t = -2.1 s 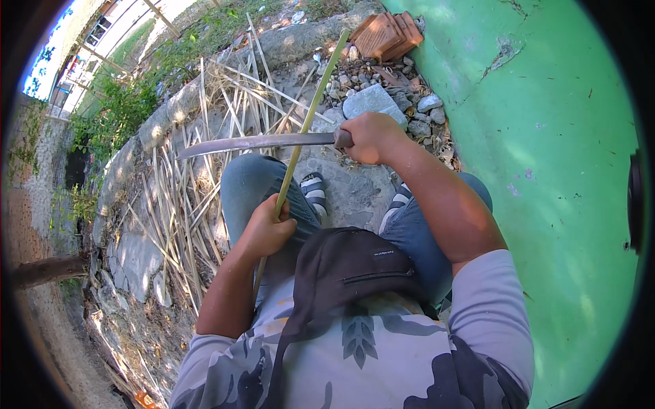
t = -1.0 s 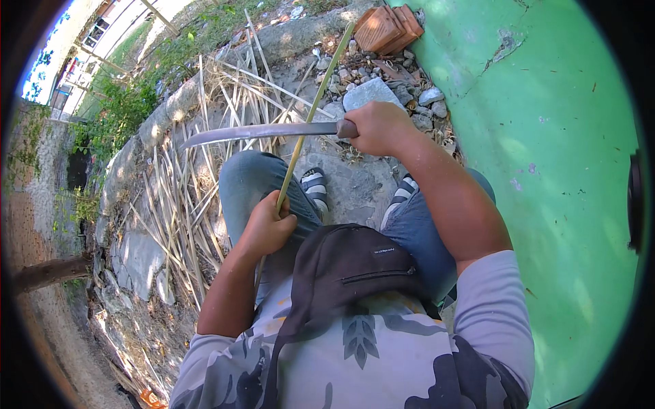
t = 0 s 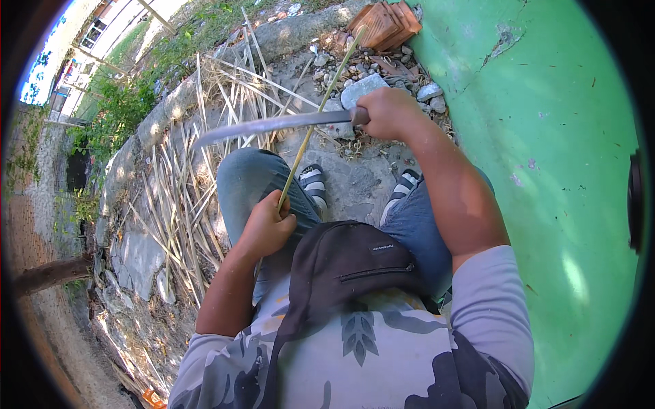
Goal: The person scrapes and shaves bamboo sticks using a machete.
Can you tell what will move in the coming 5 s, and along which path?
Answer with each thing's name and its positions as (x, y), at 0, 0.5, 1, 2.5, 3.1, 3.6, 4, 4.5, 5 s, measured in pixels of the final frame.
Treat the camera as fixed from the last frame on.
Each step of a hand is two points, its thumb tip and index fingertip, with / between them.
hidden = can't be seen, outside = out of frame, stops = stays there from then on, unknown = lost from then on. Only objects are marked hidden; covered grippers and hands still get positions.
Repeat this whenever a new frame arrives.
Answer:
machete: (289, 122) (302, 94) (298, 109) (328, 65) (392, 24) (427, 14) (271, 115) (295, 109) (277, 137)
yellow-green bamboo strip: (300, 154) (303, 150) (300, 146) (312, 141) (319, 149) (316, 139) (285, 129) (320, 131) (309, 141)
left hand: (292, 218)/(283, 213) (293, 218)/(283, 212) (290, 219)/(281, 214) (292, 222)/(281, 219) (291, 223)/(281, 219) (292, 222)/(282, 216) (287, 211)/(272, 199) (329, 183)/(313, 172) (318, 185)/(306, 176)
right hand: (368, 120)/(368, 114) (376, 113)/(377, 107) (381, 114)/(376, 107) (405, 92)/(408, 86) (423, 81)/(427, 79) (420, 62)/(427, 63) (354, 119)/(356, 106) (365, 127)/(367, 120) (348, 135)/(350, 129)

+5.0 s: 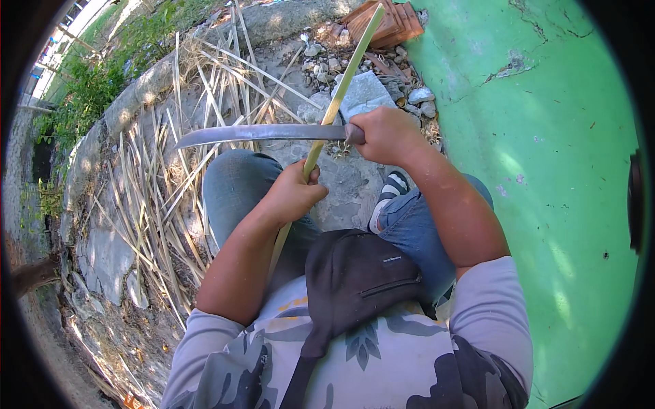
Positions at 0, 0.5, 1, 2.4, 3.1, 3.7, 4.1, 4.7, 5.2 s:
machete: (280, 132) (287, 118) (297, 105) (330, 80) (337, 75) (346, 121) (356, 119) (425, 57) (448, 44)
yellow-green bamboo strip: (319, 141) (323, 145) (325, 140) (331, 144) (324, 151) (366, 145) (365, 144) (377, 146) (375, 151)
left hand: (327, 189)/(314, 179) (327, 189)/(317, 179) (326, 190)/(316, 180) (326, 192)/(319, 185) (326, 191)/(318, 183) (340, 207)/(335, 197) (338, 212)/(332, 202) (341, 217)/(336, 208) (339, 221)/(334, 211)
right hand: (360, 138)/(362, 132) (364, 139)/(363, 132) (372, 134)/(366, 127) (396, 118)/(385, 110) (390, 109)/(395, 99) (430, 128)/(429, 121) (444, 133)/(448, 128) (483, 107)/(483, 103) (492, 104)/(491, 100)

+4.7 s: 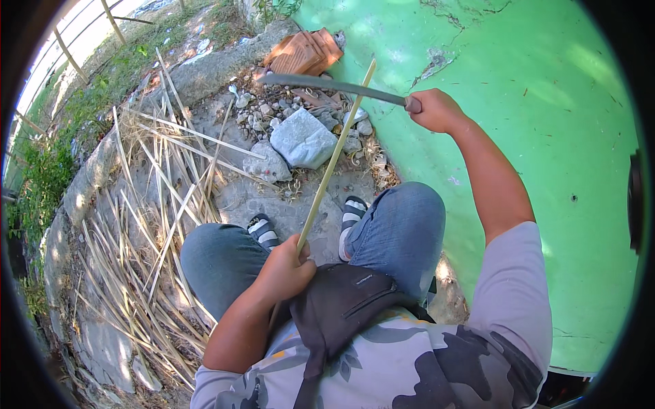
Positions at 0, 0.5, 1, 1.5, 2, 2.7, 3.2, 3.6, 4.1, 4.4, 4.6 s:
machete: (346, 87) (365, 66) (364, 63) (286, 175) (291, 140) (278, 147) (301, 119) (302, 110) (312, 106) (305, 129) (315, 106)
yellow-green bamboo strip: (322, 188) (322, 194) (316, 178) (309, 189) (306, 188) (301, 194) (304, 196) (308, 196) (309, 195) stops
right hand: (411, 116)/(411, 112) (419, 110)/(418, 105) (400, 132)/(406, 125) (369, 180)/(373, 173) (365, 161)/(369, 157) (357, 164)/(358, 159) (377, 144)/(377, 140) (379, 139)/(380, 138) (392, 126)/(384, 123) (389, 131)/(385, 127) (397, 118)/(391, 115)

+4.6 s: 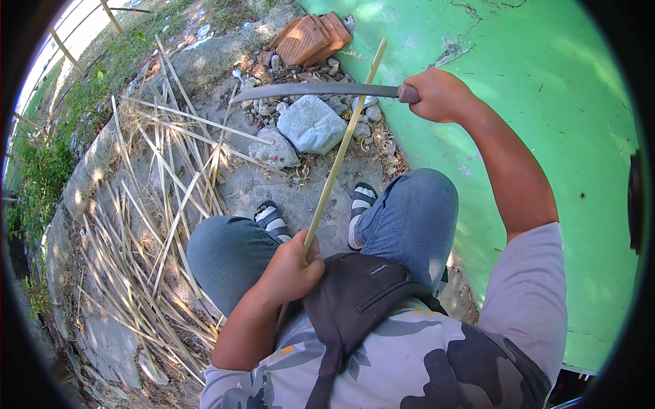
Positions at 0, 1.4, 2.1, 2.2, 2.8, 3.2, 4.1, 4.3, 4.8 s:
machete: (332, 89) (395, 32) (314, 103) (310, 113) (280, 200) (270, 197) (279, 192) (291, 156) (279, 190)
yellow-green bamboo strip: (331, 181) (327, 171) (325, 181) (325, 180) (325, 180) (314, 181) (317, 187) (318, 182) (325, 183)
right hand: (417, 105)/(410, 101) (442, 75)/(443, 74) (389, 141)/(389, 136) (389, 145)/(387, 139) (371, 190)/(366, 183) (356, 198)/(356, 189) (368, 188)/(366, 181) (371, 176)/(370, 170) (373, 191)/(370, 183)

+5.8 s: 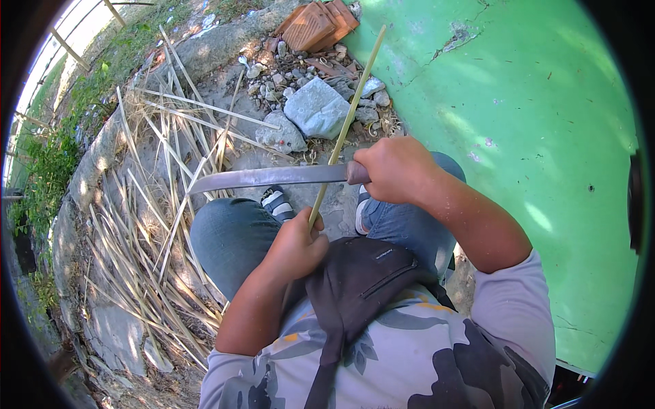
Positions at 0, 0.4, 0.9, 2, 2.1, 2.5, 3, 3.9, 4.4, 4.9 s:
machete: (287, 176) (295, 163) (304, 135) (289, 152) (288, 166) (290, 178) (298, 129) (296, 125) (305, 119) (324, 106)
yellow-green bamboo strip: (331, 168) (332, 173) (331, 169) (328, 164) (332, 163) (334, 163) (328, 163) (337, 168) (337, 159) (345, 166)
left hand: (322, 238)/(318, 228) (323, 239)/(318, 229) (329, 245)/(320, 232) (329, 244)/(318, 231) (330, 246)/(318, 233) (331, 244)/(321, 231) (328, 242)/(318, 229) (333, 247)/(323, 235) stops
right hand: (376, 176)/(372, 167) (383, 165)/(383, 160) (385, 157)/(383, 149) (380, 167)/(375, 159) (382, 168)/(378, 160) (380, 175)/(379, 166) (381, 159)/(380, 149) (381, 139)/(382, 134) (392, 134)/(393, 132) (409, 131)/(408, 127)

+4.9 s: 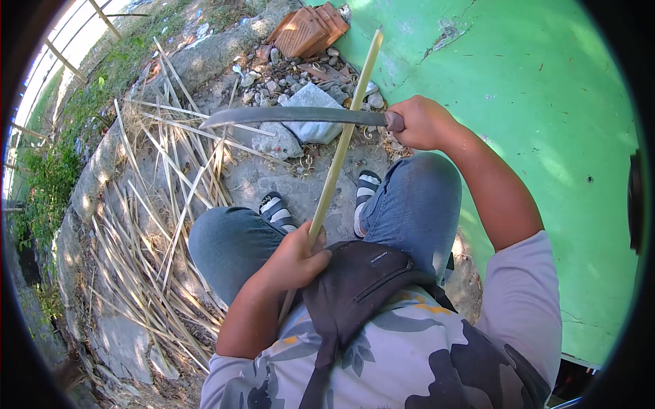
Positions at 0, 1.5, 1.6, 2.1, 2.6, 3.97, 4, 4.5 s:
machete: (311, 113) (333, 89) (350, 73) (346, 69) (371, 53) (384, 40) (381, 43) (391, 41)
yellow-green bamboo strip: (335, 171) (342, 165) (343, 173) (342, 165) (352, 169) stops
right hand: (397, 132)/(396, 129) (423, 103)/(421, 105) (428, 99)/(426, 101) (431, 99)/(431, 98) (444, 93)/(441, 90) (449, 84)/(447, 79) (447, 85)/(447, 81) (456, 83)/(451, 76)

